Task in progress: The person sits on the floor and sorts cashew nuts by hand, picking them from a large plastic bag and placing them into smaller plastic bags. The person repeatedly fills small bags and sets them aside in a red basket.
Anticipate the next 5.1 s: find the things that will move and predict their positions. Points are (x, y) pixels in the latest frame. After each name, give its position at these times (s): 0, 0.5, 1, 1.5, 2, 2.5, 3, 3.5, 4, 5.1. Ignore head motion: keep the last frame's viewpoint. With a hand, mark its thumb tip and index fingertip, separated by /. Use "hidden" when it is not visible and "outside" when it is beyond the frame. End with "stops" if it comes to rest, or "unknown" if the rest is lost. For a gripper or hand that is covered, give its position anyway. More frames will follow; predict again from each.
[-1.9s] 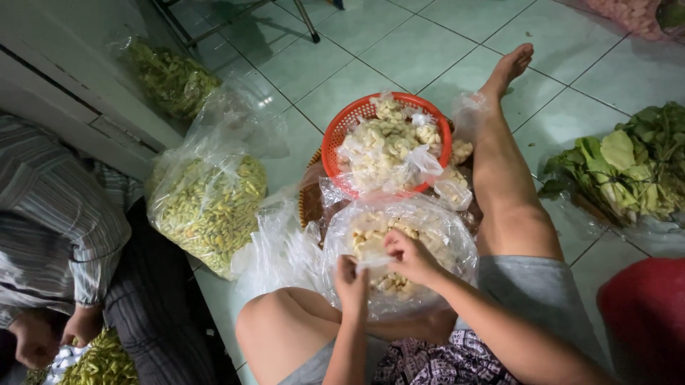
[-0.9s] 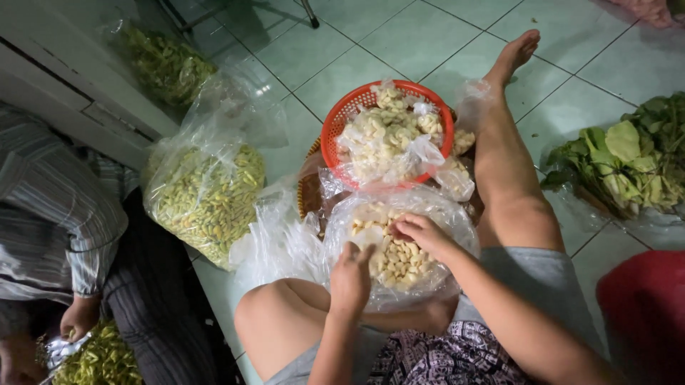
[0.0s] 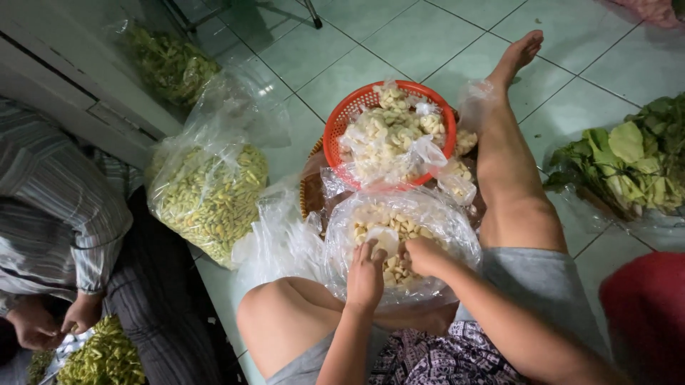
small clear bag of cashews: (381, 242) (383, 248) (385, 246) (381, 241) (372, 238) (379, 237) (379, 236) (374, 233) (367, 230) (372, 244)
left hand: (382, 262)/(384, 257) (391, 262)/(392, 261) (394, 261)/(396, 257) (383, 263)/(382, 262) (375, 258)/(375, 255) (383, 255)/(381, 254) (386, 256)/(386, 255) (378, 251)/(379, 250) (371, 248)/(373, 247) (383, 252)/(383, 250)
right hand: (402, 265)/(406, 261) (386, 254)/(377, 237) (384, 240)/(381, 234) (398, 234)/(395, 232) (392, 276)/(393, 264) (395, 248)/(389, 233) (383, 249)/(379, 223) (389, 235)/(387, 231) (400, 289)/(400, 277) (390, 245)/(365, 243)

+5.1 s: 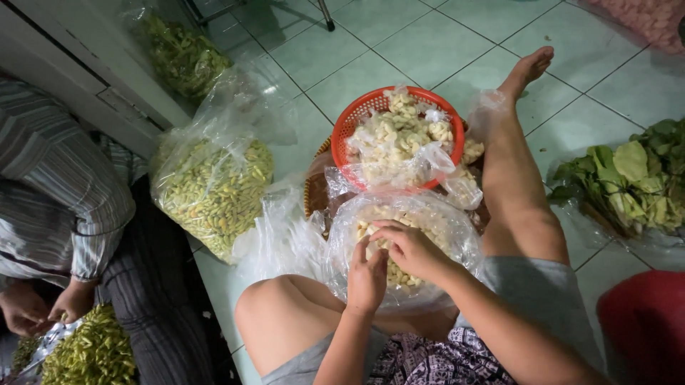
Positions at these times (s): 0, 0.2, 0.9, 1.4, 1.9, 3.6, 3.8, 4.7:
small clear bag of cashews: (376, 246) (377, 246) (370, 236) (384, 249) (383, 262) hidden (402, 300) (388, 350)
left hand: (385, 256)/(385, 254) (386, 257)/(386, 253) (372, 251)/(372, 250) (382, 258)/(384, 255) (390, 279)/(377, 239) unknown
right hand: (395, 248)/(370, 244) (397, 251)/(369, 246) (410, 279)/(406, 275) (384, 245)/(380, 236) (389, 289)/(400, 279) (552, 214)/(543, 219) (464, 275)/(456, 252) (421, 357)/(437, 359)

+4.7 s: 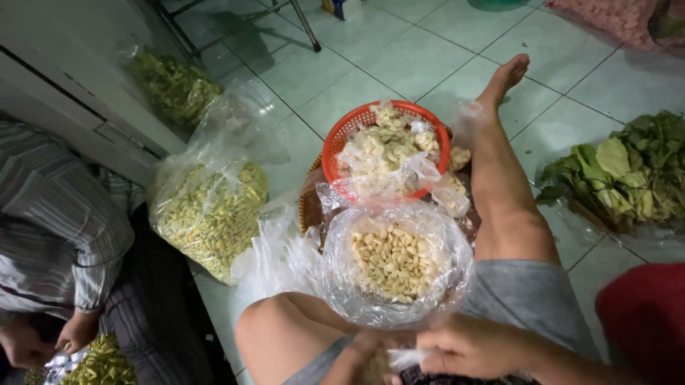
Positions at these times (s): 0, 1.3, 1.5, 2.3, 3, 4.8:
small clear bag of cashews: (385, 361) (390, 275) (390, 277) (384, 276) (383, 279) (353, 124)
small clear bag of cashews: (451, 198) (451, 198) (451, 198) (451, 198) (451, 198) (419, 317)
left hand: (402, 367)/(392, 336) (386, 284)/(397, 277) (389, 281)/(395, 278) (377, 270)/(376, 269) (383, 271)/(383, 276) (417, 300)/(417, 303)
right hand: (420, 366)/(435, 367) (395, 271)/(386, 265) (390, 268)/(392, 267) (388, 272)/(380, 265) (384, 264)/(383, 265) (429, 281)/(426, 282)

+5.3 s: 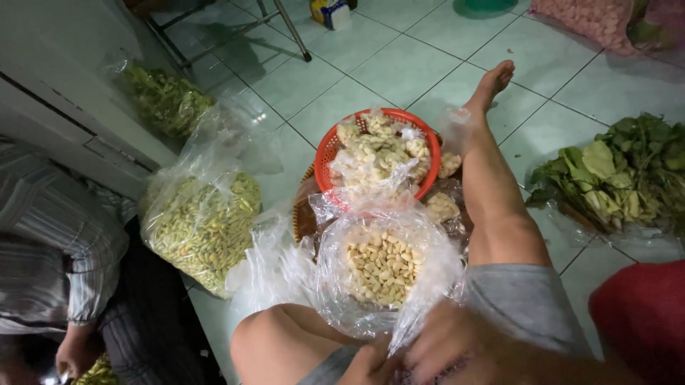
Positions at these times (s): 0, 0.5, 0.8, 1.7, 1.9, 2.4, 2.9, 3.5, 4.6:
small clear bag of cashews: (407, 326) (397, 351) (378, 300) (395, 295) (391, 301) (385, 303) (380, 297) (389, 303) (386, 134)
right hand: (443, 358)/(412, 353) (409, 358)/(419, 360) (378, 346)/(370, 318) (391, 289)/(388, 285) (389, 290)/(380, 291) (386, 306)/(381, 296) (383, 290)/(380, 278) (384, 287)/(385, 285) (427, 183)/(430, 184)

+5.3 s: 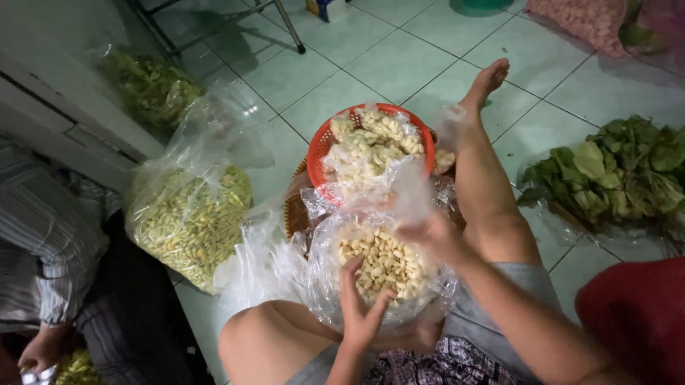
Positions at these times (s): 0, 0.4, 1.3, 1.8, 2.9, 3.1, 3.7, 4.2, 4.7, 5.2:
small clear bag of cashews: (413, 203) (391, 291) (384, 311) (380, 328) (362, 276) (361, 264) (366, 270) (375, 287) stops
left hand: (393, 291)/(365, 260) (401, 314)/(406, 312) (388, 343)/(389, 343) (370, 364)/(368, 358) (356, 273)/(368, 274) (373, 283)/(373, 293) (369, 293)/(383, 278) (373, 280)/(377, 275) (370, 274)/(368, 274) (370, 276)/(369, 272)
right hand: (399, 234)/(415, 246) (401, 235)/(396, 253) (478, 245)/(488, 241) (513, 198)/(503, 192) (404, 283)/(411, 291) (397, 275)/(399, 277) (374, 269)/(371, 273) (376, 279)/(372, 276) (380, 274)/(374, 258) (379, 277)/(376, 263)

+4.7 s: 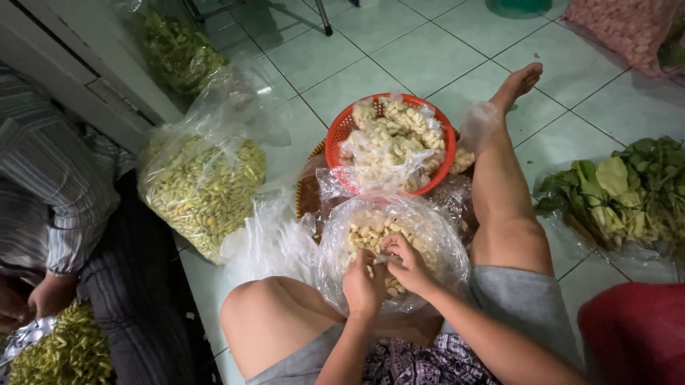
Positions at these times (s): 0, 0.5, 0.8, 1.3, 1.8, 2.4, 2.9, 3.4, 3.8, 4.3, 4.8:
small clear bag of cashews: (382, 268) (381, 271) (382, 274) (375, 274) (402, 132) (403, 124) stops
small clear bag of cashews: (464, 153) (464, 153) (464, 153) (464, 153) (464, 153) (469, 145) (443, 299) (417, 307) (408, 330) (396, 309) (386, 296)
left hand: (377, 261)/(374, 261) (375, 263)/(375, 260) (377, 265)/(378, 267) (369, 260)/(370, 263) (366, 258)/(367, 257) (372, 261)/(375, 260) (456, 314)/(425, 273) (413, 328)/(416, 329) (415, 338)/(427, 332) (387, 331)/(385, 345) (388, 293)/(383, 291)
right hand: (386, 263)/(382, 246) (386, 265)/(384, 251) (383, 259)/(381, 256) (376, 270)/(387, 279) (414, 132)/(416, 126) (481, 108)/(478, 107) (463, 263)/(459, 268) (499, 212)/(482, 197) (456, 304)/(449, 299) (471, 260)/(465, 233) (390, 295)/(389, 301)

